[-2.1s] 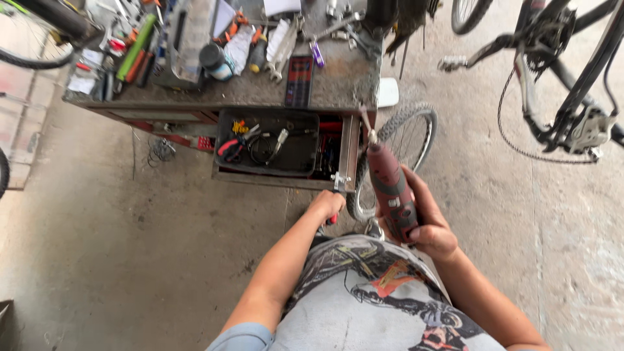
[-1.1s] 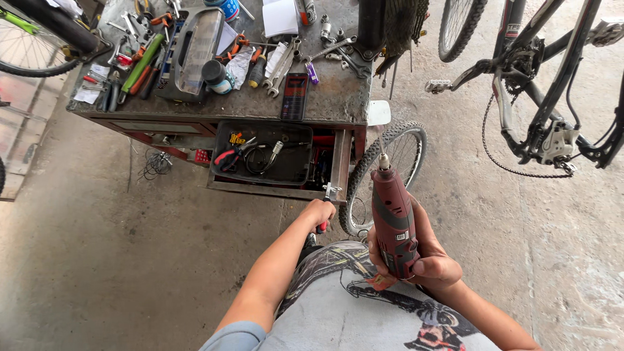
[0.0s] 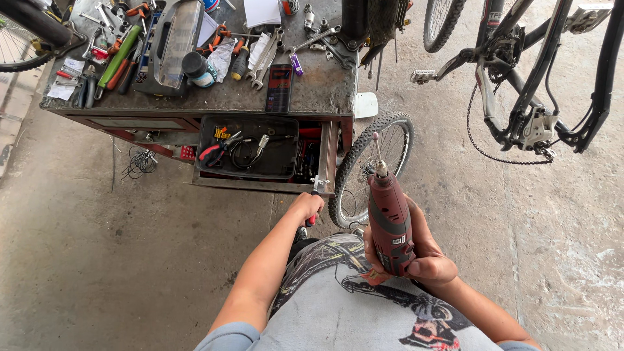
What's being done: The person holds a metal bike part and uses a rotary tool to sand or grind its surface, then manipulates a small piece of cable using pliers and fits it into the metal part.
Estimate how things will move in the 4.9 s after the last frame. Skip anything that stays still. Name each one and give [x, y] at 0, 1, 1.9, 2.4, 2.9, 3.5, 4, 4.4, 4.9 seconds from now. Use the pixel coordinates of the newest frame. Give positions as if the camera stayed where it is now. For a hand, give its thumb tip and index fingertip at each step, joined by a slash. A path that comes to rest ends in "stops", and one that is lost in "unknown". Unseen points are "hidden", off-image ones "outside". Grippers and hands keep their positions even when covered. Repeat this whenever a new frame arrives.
maroon rotary tool: [389, 220] [371, 206] [349, 212] [349, 211] [351, 210] [351, 210] [348, 211] [347, 215] [344, 215]
left hand: [319, 211]/[317, 210] [323, 216]/[323, 222] [324, 214]/[321, 221] [322, 212]/[319, 220] [322, 211]/[319, 218] [322, 212]/[320, 218] [324, 213]/[323, 216] stops
right hand: [415, 274]/[394, 190] [389, 237]/[378, 189] [357, 236]/[352, 203] [358, 235]/[353, 203] [359, 234]/[353, 202] [359, 234]/[353, 202] [356, 236]/[351, 202] [349, 240]/[350, 205] [344, 242]/[348, 205]

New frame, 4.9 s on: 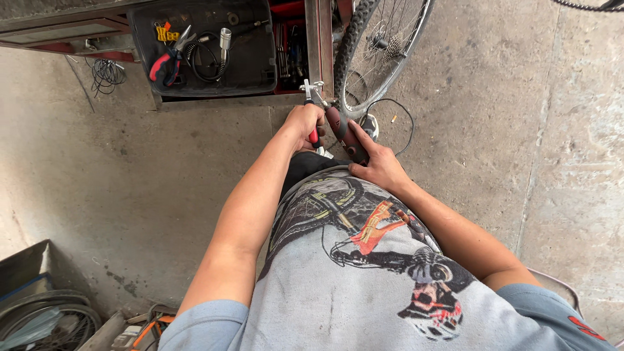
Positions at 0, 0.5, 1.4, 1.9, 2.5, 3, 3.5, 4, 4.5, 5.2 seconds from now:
left hand: [322, 123]/[322, 121] [321, 122]/[321, 120] [323, 120]/[322, 119] [321, 122]/[320, 121] [317, 126]/[317, 126] [310, 121]/[311, 135] [309, 124]/[311, 144] [311, 124]/[310, 144] [311, 125]/[311, 143] [312, 129]/[310, 143]
right hand: [347, 168]/[348, 120] [342, 170]/[345, 123] [344, 170]/[346, 127] [348, 170]/[350, 126] [351, 168]/[350, 125] [366, 160]/[353, 120] [374, 156]/[354, 116] stops

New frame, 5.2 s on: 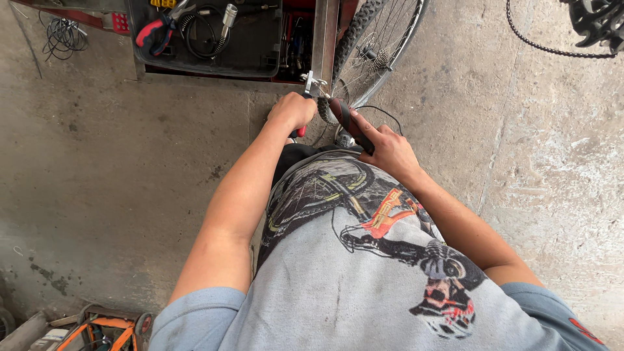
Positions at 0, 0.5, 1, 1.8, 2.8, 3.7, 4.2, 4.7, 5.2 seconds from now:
maroon rotary tool: [349, 124] [350, 124] [349, 125] [349, 123] [351, 123] [346, 121] [348, 123] [372, 128] [397, 86]
red and navy handled pliers: [306, 99] [307, 99] [305, 100] [305, 98] [305, 100] [305, 99] [305, 100] [282, 99] [281, 115]
small silver metal bike part: [313, 80] [314, 81] [313, 81] [312, 80] [312, 81] [313, 81] [313, 80] [286, 73] [284, 85]
left hand: [312, 119]/[307, 133] [312, 119]/[308, 134] [312, 121]/[308, 134] [310, 119]/[306, 131] [311, 122]/[308, 135] [304, 110]/[304, 128] [301, 107]/[301, 124] [289, 119]/[286, 127] [293, 132]/[292, 134]
right hand: [363, 155]/[354, 114] [366, 154]/[353, 115] [364, 154]/[353, 115] [364, 154]/[352, 114] [359, 156]/[354, 111] [349, 150]/[353, 109] [349, 151]/[353, 110] [377, 160]/[384, 116] [394, 139]/[415, 70]

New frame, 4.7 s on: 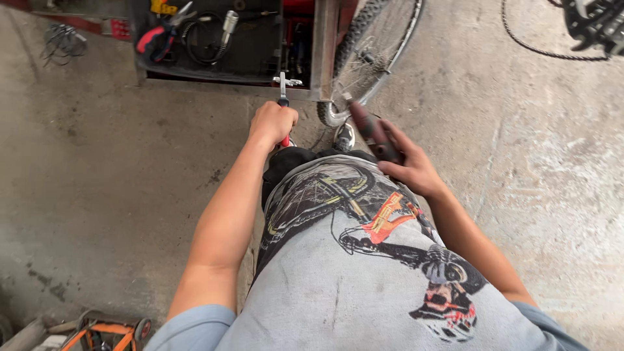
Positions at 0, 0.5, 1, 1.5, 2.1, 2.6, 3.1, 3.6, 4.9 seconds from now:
maroon rotary tool: [372, 133] [397, 92] [365, 62] [319, 47] [301, 26] [299, 23] [322, 55] [326, 81] [318, 74]
red and navy handled pliers: [283, 106] [282, 122] [223, 60] outside outside outside stops
small silver metal bike part: [287, 81] [285, 93] [222, 26] outside outside stops
left hand: [290, 126]/[287, 134] [294, 138]/[293, 140] [242, 80]/[245, 81] outside outside outside outside outside [266, 1]/outside
right hand: [378, 164]/[384, 121] [395, 144]/[414, 76] [377, 111]/[377, 41] [317, 98]/[339, 29] [294, 77]/[328, 12] [305, 88]/outside [321, 123]/[345, 30] [326, 143]/[348, 65] [317, 139]/[338, 53]

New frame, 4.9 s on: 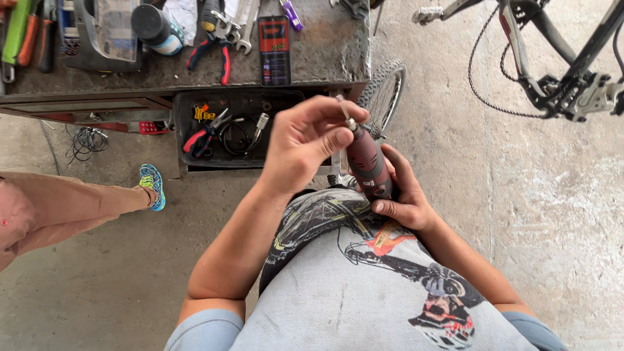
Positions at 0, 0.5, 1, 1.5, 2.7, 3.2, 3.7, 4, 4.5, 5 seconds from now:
maroon rotary tool: [368, 162] [237, 175] [205, 206] [175, 204] [304, 190] [309, 203] [314, 211] [317, 211] [310, 201] [309, 204]
red and black needle-nose pliers: [204, 136] [204, 136] [204, 136] [211, 124] [376, 156] [365, 152] [371, 160] [372, 162] [373, 169] [359, 169]
left hand: [355, 131]/[359, 109] [224, 148]/[240, 132] [196, 190]/[213, 168] [159, 177]/[190, 165] [316, 166]/[345, 171] [327, 177]/[347, 177] [333, 185]/[352, 184] [337, 187]/[354, 187] [325, 173]/[346, 179] [324, 180]/[347, 184]
right hand: [372, 212]/[382, 146] [303, 205]/[289, 167] [210, 132]/[199, 114] [200, 132]/[197, 127] [365, 159]/[361, 150] [344, 168]/[341, 158] [348, 175]/[345, 168] [353, 180]/[348, 175] [363, 190]/[346, 160] [342, 183]/[336, 138]

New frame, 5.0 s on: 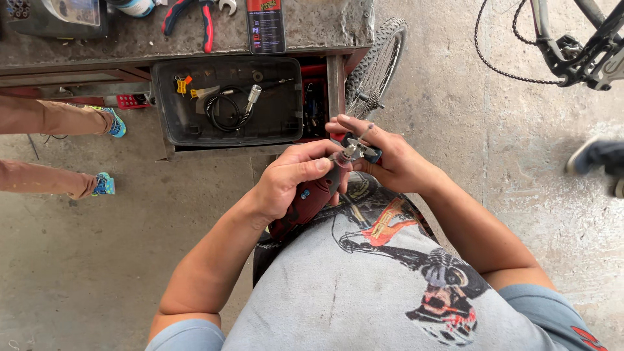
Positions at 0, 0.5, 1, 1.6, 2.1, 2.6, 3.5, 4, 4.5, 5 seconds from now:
maroon rotary tool: [312, 193] [314, 198] [309, 203] [313, 204] [322, 206] [330, 204] [347, 192] [343, 197] [333, 201] [301, 175]
red and black needle-nose pliers: [363, 149] [360, 148] [370, 149] [371, 152] [382, 156] [388, 162] [394, 184] [386, 171] [375, 167] [375, 138]
left hand: [328, 166]/[352, 169] [338, 174]/[354, 181] [337, 180]/[350, 192] [340, 183]/[356, 194] [350, 185]/[364, 192] [354, 183]/[367, 186] [359, 194]/[370, 191] [359, 194]/[369, 196] [335, 205]/[352, 205] [324, 195]/[330, 158]
right hand: [345, 166]/[339, 116] [335, 152]/[340, 131] [352, 141]/[343, 128] [346, 153]/[346, 121] [354, 148]/[363, 139] [365, 152]/[372, 149] [378, 173]/[386, 169] [362, 157]/[368, 153] [354, 159]/[347, 140] [342, 180]/[341, 134]

